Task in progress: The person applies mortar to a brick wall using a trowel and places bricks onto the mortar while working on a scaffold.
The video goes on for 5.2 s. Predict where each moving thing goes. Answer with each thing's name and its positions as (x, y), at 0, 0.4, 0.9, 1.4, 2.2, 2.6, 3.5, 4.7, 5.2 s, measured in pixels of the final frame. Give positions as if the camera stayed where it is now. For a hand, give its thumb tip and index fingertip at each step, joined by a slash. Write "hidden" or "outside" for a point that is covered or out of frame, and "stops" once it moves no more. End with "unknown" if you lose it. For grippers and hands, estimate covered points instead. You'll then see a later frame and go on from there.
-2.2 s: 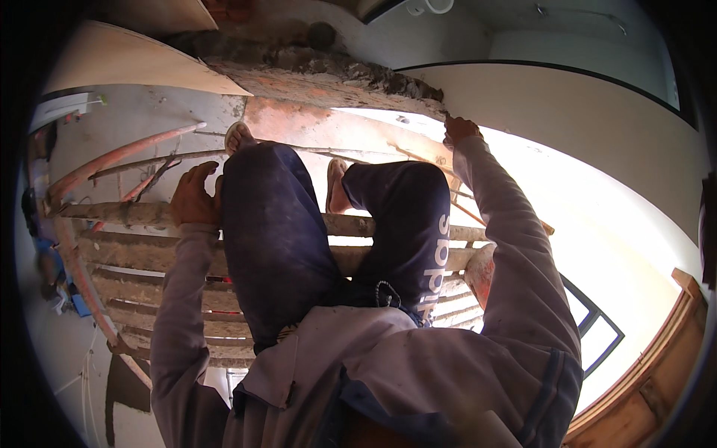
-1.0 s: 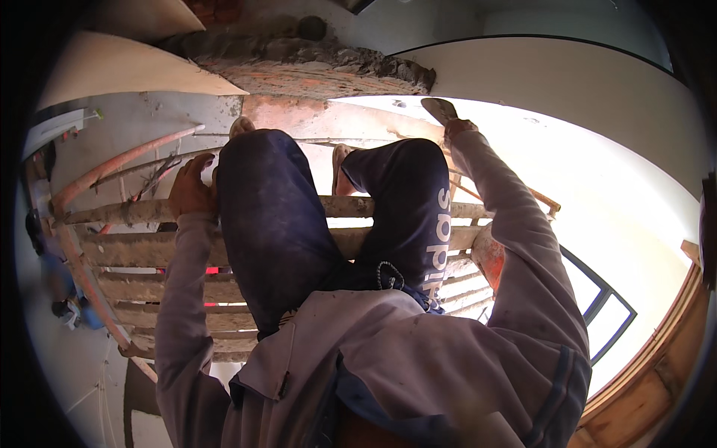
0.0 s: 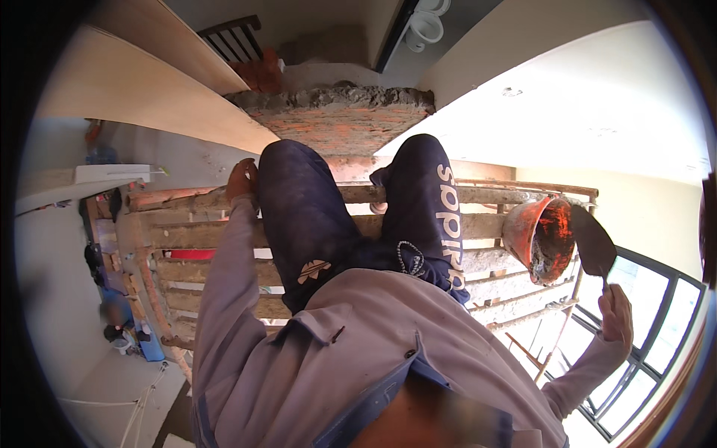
metal bricklaying trowel: (595, 249) (550, 238) (557, 237) (550, 247) (538, 254) (554, 251) (279, 91) (494, 102) (553, 276)
left hand: (251, 165)/(249, 160) (299, 185)/(282, 158) (290, 177)/(278, 151) (287, 174)/(277, 151) (286, 173)/(273, 151) (227, 163)/(219, 159) (253, 187)/(249, 180) (253, 198)/(247, 188) (242, 184)/(238, 174)
right hand: (603, 291)/(604, 286) (559, 260)/(565, 248) (562, 260)/(564, 259) (559, 265)/(562, 265) (553, 281)/(546, 285) (572, 284)/(560, 280) (309, 102)/(316, 106) (536, 140)/(543, 133) (563, 295)/(567, 297)

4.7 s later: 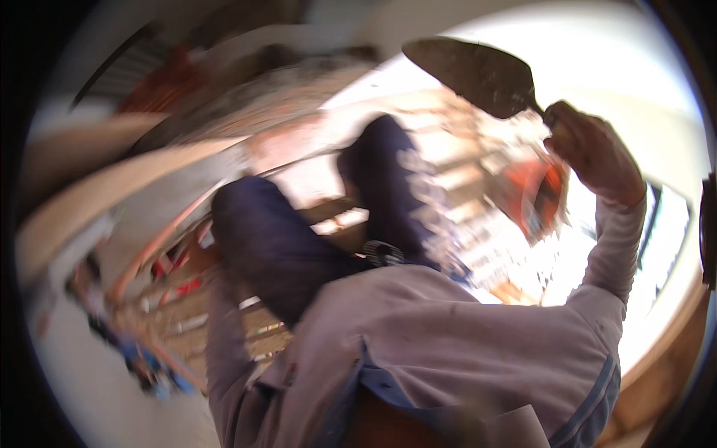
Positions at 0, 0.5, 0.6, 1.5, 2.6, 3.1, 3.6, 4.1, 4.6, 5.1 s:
metal bricklaying trowel: (487, 82) (549, 235) (544, 234) (532, 222) (315, 111) (164, 130) (171, 128) (163, 134) (164, 130) (168, 128)
left hand: (218, 232)/(208, 223) (202, 219)/(193, 210) (201, 219)/(192, 210) (197, 214)/(188, 205) (218, 221)/(210, 210) (218, 229)/(212, 217) stops
right hand: (548, 141)/(554, 127) (560, 254)/(565, 253) (556, 248)/(559, 254) (541, 248)/(540, 248) (392, 153)/(376, 133) (191, 138)/(183, 131) (199, 139)/(191, 129) (188, 140)/(189, 139) (193, 137)/(189, 131) (191, 141)/(190, 140)

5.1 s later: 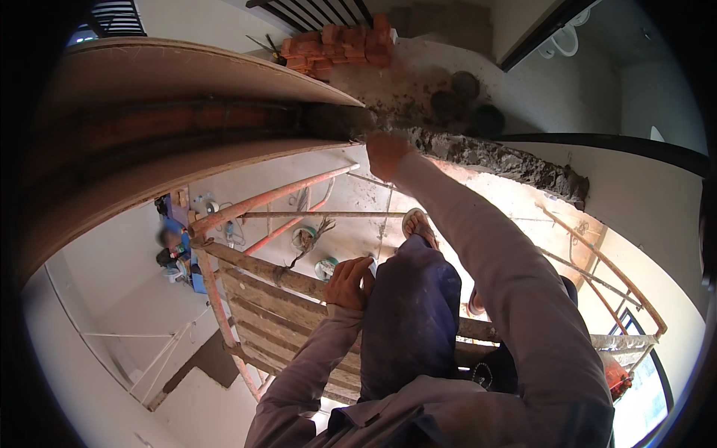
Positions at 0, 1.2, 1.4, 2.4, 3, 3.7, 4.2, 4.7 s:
metal bricklaying trowel: (361, 123) (404, 156) (483, 205) (599, 397) (592, 399) (597, 412) (473, 190) (438, 144)
left hand: (366, 271)/(368, 260) (366, 268)/(369, 258) (369, 265)/(369, 252) (338, 206)/(341, 195) (357, 218)/(358, 208) (372, 225)/(367, 213) (374, 247)/(374, 236) (380, 256)/(377, 254)
right hand: (380, 157)/(378, 152) (429, 198)/(429, 187) (517, 269)/(517, 248) (610, 394)/(609, 379) (584, 421)/(584, 415) outside/(591, 428) (518, 240)/(520, 234) (453, 174)/(456, 164)

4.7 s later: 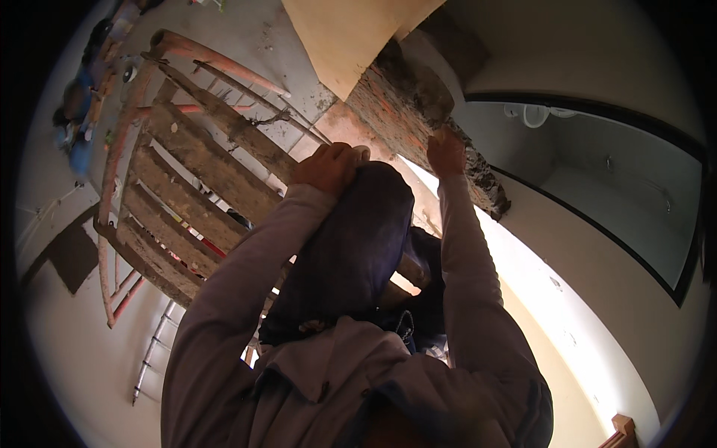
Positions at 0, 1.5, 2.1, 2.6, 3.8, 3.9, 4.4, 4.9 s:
metal bricklaying trowel: (436, 110) (407, 101) (485, 212) (496, 389) (471, 391) (471, 396) (506, 318) (456, 135)
left hand: (355, 161)/(352, 159) (334, 164)/(339, 157) (332, 158)/(336, 149) (346, 122)/(353, 112) (329, 125)/(331, 110) (331, 123)/(334, 107) (337, 127)/(337, 116) (341, 150)/(342, 140)
right hand: (432, 137)/(437, 132) (412, 141)/(414, 132) (482, 265)/(486, 257) (485, 415)/(487, 411) (458, 416)/(454, 407) (456, 423)/(455, 411) (503, 367)/(495, 349) (454, 164)/(458, 156)

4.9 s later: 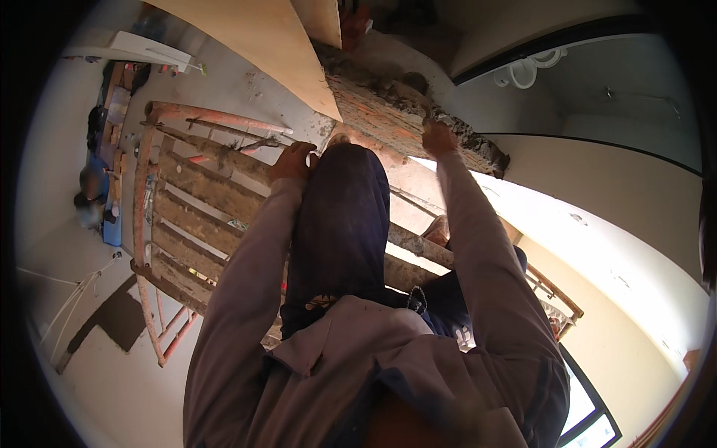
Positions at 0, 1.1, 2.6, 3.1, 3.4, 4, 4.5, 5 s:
metal bricklaying trowel: (417, 106) (394, 124) (529, 329) (528, 352) (513, 355) (516, 357) (521, 341) (518, 347)
left hand: (312, 155)/(311, 147) (309, 164)/(309, 155) (331, 275)/(328, 243) (276, 106)/(283, 86) (353, 238)/(361, 210) (351, 222)/(356, 200) (351, 223)/(355, 201) (360, 159)/(354, 133)
right hand: (426, 133)/(427, 125) (410, 156)/(411, 144) (521, 351)/(535, 339) (536, 365)/(536, 359) (518, 371)/(518, 371) (515, 374)/(510, 377) (517, 360)/(507, 365) (517, 378)/(513, 368)

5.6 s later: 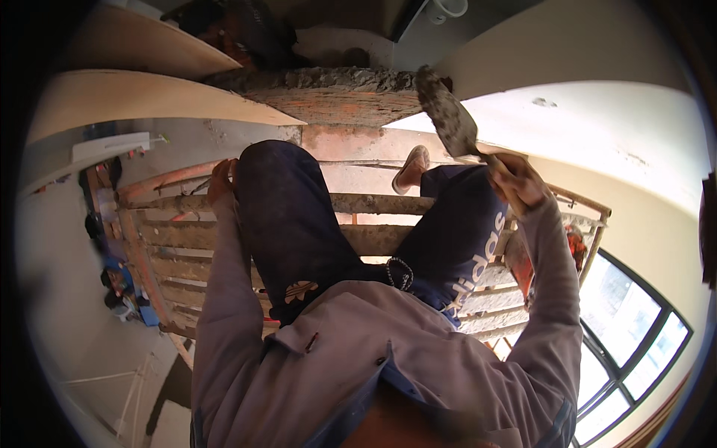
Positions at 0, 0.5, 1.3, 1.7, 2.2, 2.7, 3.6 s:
metal bricklaying trowel: (453, 125) (415, 83) (411, 76) (415, 79) (367, 83) (631, 312) (598, 284)
left hand: (236, 162)/(231, 159) (239, 173)/(235, 173) (246, 171)/(242, 169) (247, 171)/(244, 168) (247, 172)/(243, 168) (224, 144)/(222, 136) (304, 242)/(280, 209)
right hand: (495, 172)/(485, 168) (435, 110)/(432, 102) (433, 88)/(425, 78) (442, 98)/(436, 88) (394, 96)/(380, 87) (575, 339)/(591, 335) (594, 302)/(596, 281)

